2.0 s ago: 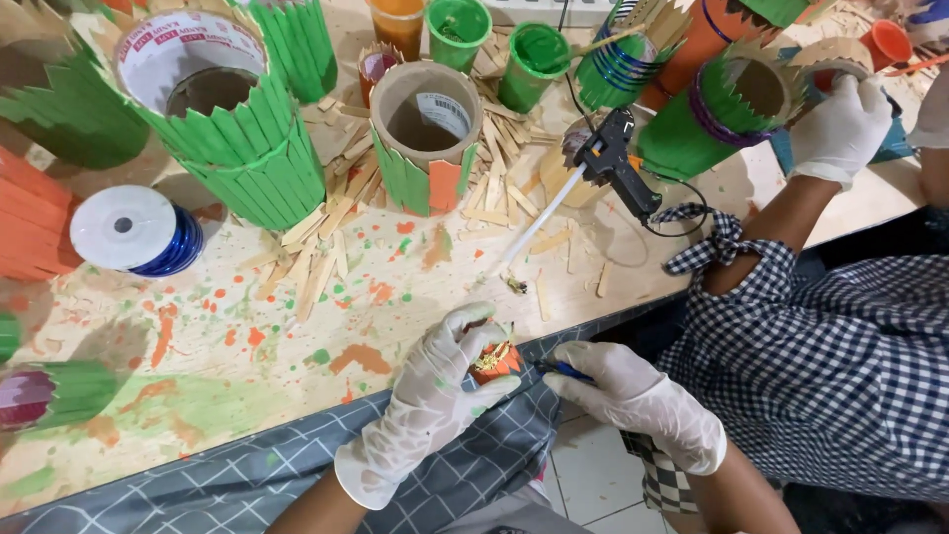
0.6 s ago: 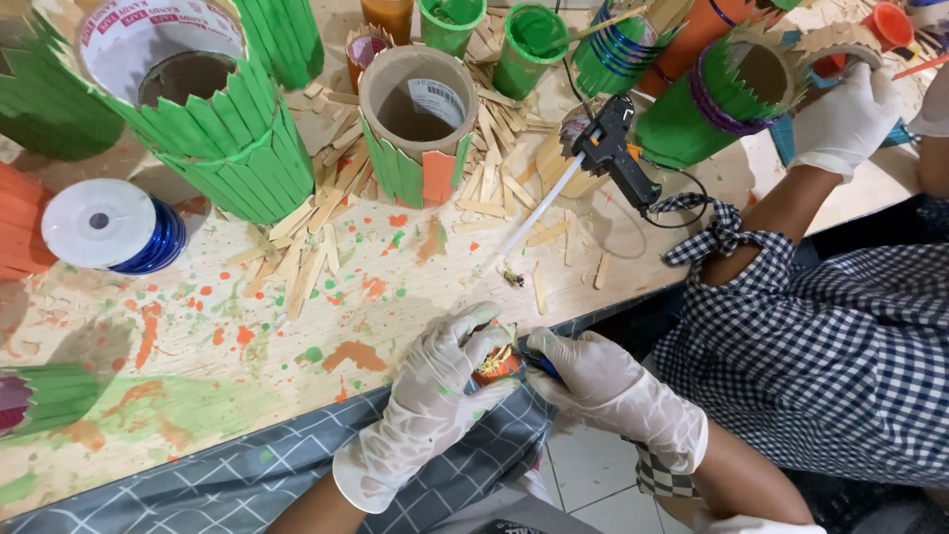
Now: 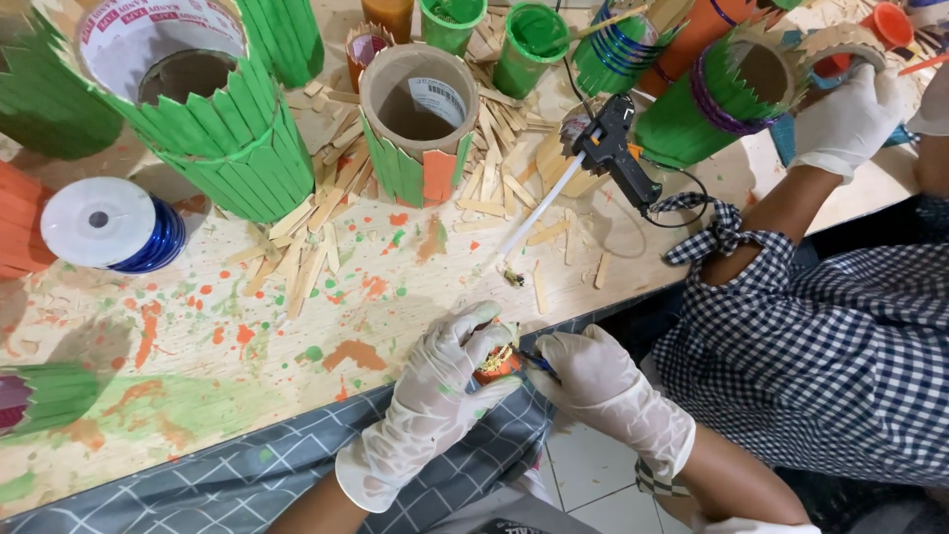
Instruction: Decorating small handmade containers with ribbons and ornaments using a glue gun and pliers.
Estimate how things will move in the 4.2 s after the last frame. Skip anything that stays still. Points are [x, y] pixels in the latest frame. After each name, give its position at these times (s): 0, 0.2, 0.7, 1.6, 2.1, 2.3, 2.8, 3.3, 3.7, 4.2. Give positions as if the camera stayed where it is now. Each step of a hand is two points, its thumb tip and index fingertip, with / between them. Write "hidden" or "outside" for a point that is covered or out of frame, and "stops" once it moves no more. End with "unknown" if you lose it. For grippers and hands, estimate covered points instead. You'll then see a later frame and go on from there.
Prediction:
small orange container with gold ribbon: [498, 362] [499, 362] [505, 361] [497, 357] [481, 335] [477, 340] [479, 344] [484, 340] [493, 367] [474, 341]
blue-handled pliers: [538, 362] [536, 363] [534, 361] [565, 335] [565, 284] [553, 277] [572, 286] stops
left hand: [516, 384]/[511, 334] [516, 380]/[509, 331] [524, 378]/[506, 330] [512, 377]/[503, 322] [500, 375]/[454, 301] [501, 378]/[453, 305] [500, 380]/[474, 310] [476, 339]/[469, 322] [477, 356]/[447, 355] [447, 341]/[445, 329]
right hand: [531, 367]/[548, 367] [531, 368]/[536, 363] [531, 362]/[531, 350] [537, 360]/[563, 364] [553, 290]/[571, 270] [537, 285]/[546, 256] [498, 347]/[510, 348] [506, 337]/[514, 338] [517, 368]/[528, 369] [532, 369]/[571, 281]

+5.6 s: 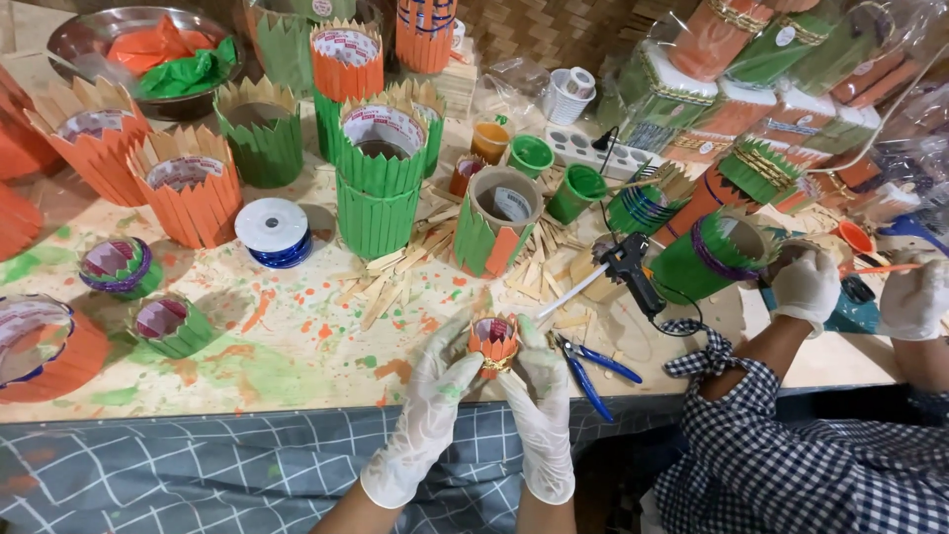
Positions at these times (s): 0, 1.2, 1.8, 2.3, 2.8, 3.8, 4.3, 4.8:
left hand: [481, 358]/[471, 317] [460, 372]/[473, 372] [482, 362]/[478, 352] [489, 365]/[488, 358] [490, 365]/[486, 357] [501, 392]/[475, 319] [520, 354]/[496, 304] [516, 338]/[498, 306]
right hand: [499, 376]/[516, 354] [513, 374]/[514, 355] [506, 370]/[517, 365] [508, 369]/[518, 364] [518, 367]/[523, 360] [539, 379]/[568, 323] [513, 349]/[524, 327] [519, 348]/[528, 330]

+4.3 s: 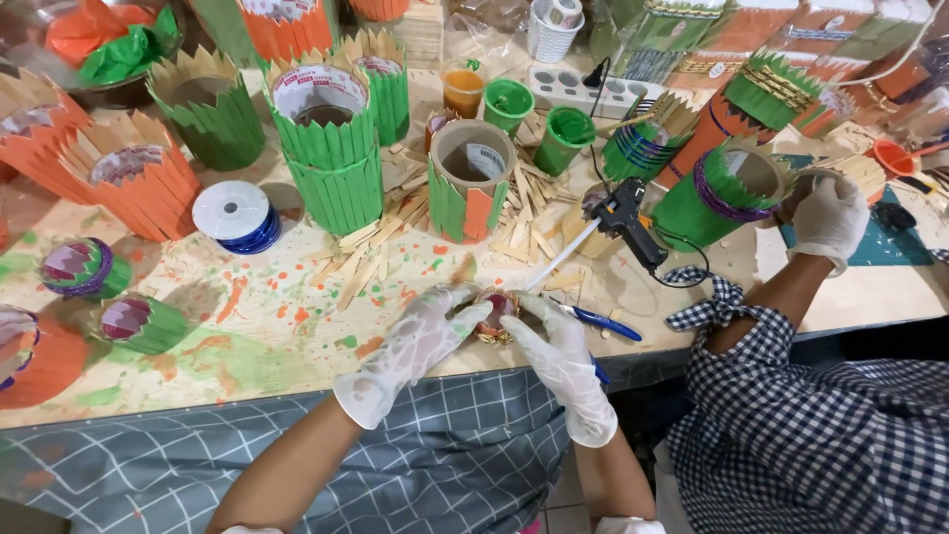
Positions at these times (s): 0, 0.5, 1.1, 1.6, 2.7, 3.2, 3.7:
small orange container with gold ribbon: [494, 316] [495, 316] [490, 315] [492, 314] [332, 285] [225, 195] [217, 201]
left hand: [502, 326]/[475, 274] [497, 309]/[478, 277] [470, 340]/[461, 320] [478, 336]/[475, 330] [362, 291]/[304, 229] [239, 203]/[203, 154] [28, 281]/outside
right hand: [495, 322]/[507, 296] [501, 319]/[512, 299] [502, 347]/[508, 332] [507, 343]/[509, 332] unknown

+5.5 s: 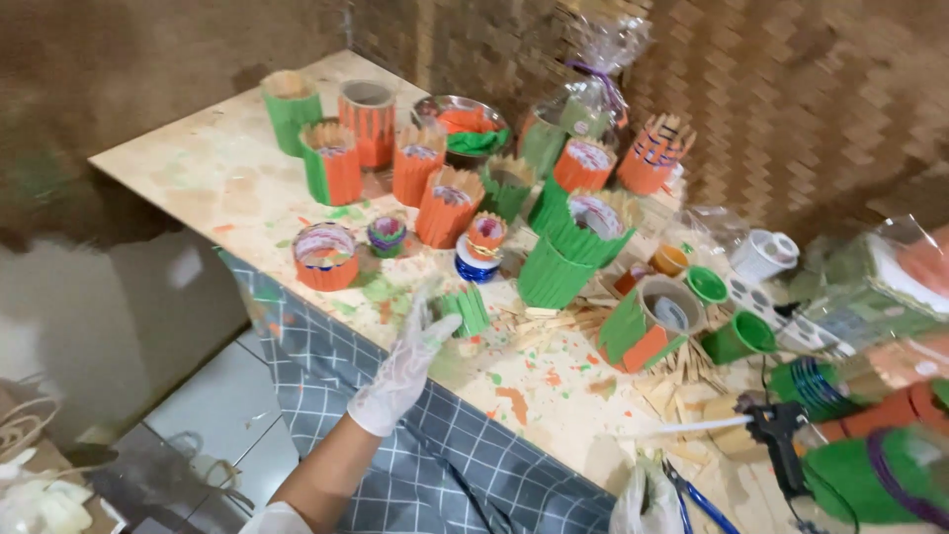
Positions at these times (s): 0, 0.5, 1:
small plain green stick container: [464, 310] [557, 400] [578, 407]
left hand: [450, 317]/[425, 281] [542, 363]/[577, 385] [581, 402]/[570, 358]

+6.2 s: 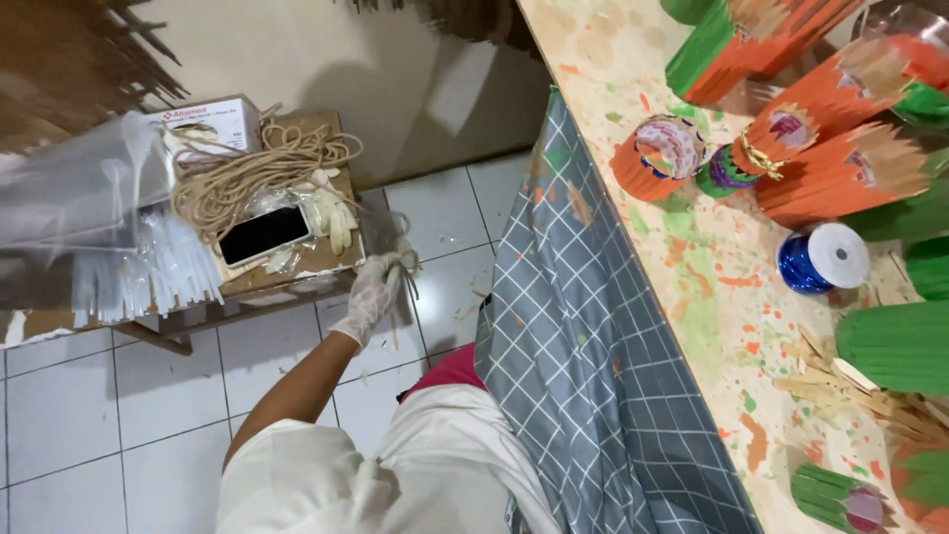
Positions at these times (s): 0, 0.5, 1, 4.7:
bundle of jute rope: [259, 175] [253, 179] [274, 166] [543, 371]
left hand: [401, 266]/[401, 255] [371, 225]/[380, 205] [417, 173]/[420, 165] [589, 447]/[624, 401]

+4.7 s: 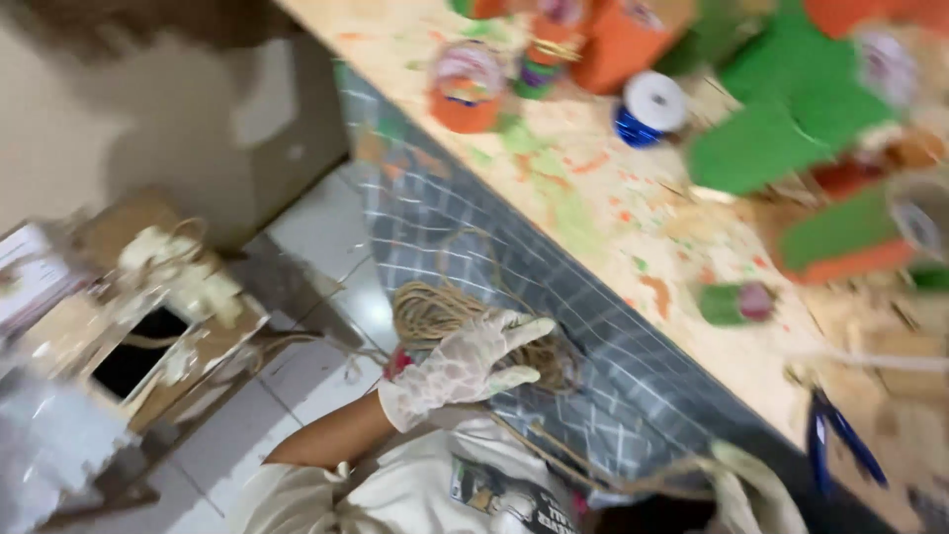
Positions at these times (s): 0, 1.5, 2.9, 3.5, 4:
bundle of jute rope: [467, 334] [533, 321] [589, 325] [589, 331] [580, 342]
left hand: [536, 378]/[549, 321] [468, 272]/[481, 250] [571, 264]/[582, 258] [656, 256]/[649, 258] [664, 313]/[662, 302]

